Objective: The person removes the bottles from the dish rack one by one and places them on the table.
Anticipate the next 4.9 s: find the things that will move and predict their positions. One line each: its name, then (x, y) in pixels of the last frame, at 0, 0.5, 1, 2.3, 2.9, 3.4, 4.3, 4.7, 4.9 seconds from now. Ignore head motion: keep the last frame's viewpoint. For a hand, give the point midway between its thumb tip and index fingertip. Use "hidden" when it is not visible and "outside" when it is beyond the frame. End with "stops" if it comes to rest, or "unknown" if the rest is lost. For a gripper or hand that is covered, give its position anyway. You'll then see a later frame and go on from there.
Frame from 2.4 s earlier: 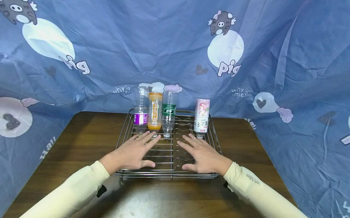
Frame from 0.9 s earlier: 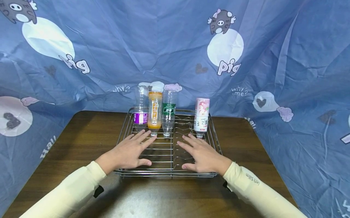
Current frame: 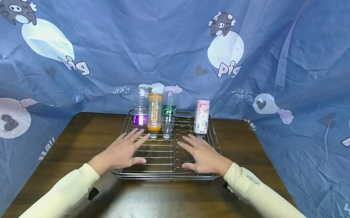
left hand: (149, 145) (146, 142) (142, 139) (134, 130) (132, 131) (130, 130) (130, 132) stops

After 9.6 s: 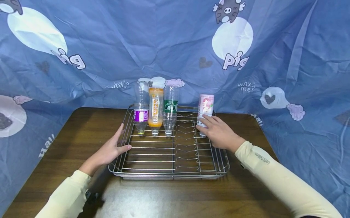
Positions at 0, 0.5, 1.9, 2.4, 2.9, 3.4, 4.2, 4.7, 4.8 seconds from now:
right hand: (201, 130) (200, 130) (200, 125) (200, 124) (201, 121) stops

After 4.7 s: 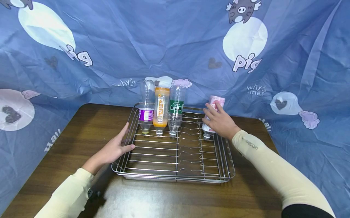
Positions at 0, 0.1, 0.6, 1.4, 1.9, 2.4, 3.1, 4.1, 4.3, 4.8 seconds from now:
pink and white labeled bottle: (213, 116) (213, 116) (213, 116) (216, 111) (219, 110) (223, 111) (225, 112) (228, 112) stops
right hand: (205, 120) (205, 121) (206, 120) (208, 114) (211, 113) (215, 113) (217, 114) (219, 113) stops

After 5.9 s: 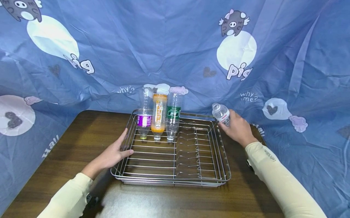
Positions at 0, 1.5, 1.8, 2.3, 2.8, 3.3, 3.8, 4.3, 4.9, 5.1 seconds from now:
pink and white labeled bottle: (227, 119) (230, 121) (229, 123) (229, 125) stops
right hand: (220, 117) (227, 118) (227, 121) (226, 123) (226, 125) stops

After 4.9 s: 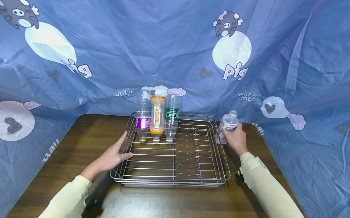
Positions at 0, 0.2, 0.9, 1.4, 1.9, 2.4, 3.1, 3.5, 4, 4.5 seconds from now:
pink and white labeled bottle: (227, 127) (227, 127) (232, 123) (238, 116) (239, 111) (235, 108) (227, 112) (221, 113) (212, 116) (206, 118)
left hand: (130, 140) (130, 140) (131, 138) (133, 135) (138, 129) (148, 125) unknown
right hand: (224, 126) (224, 126) (229, 122) (235, 116) (235, 112) (232, 109) (224, 112) (219, 112) (212, 114) (205, 115)

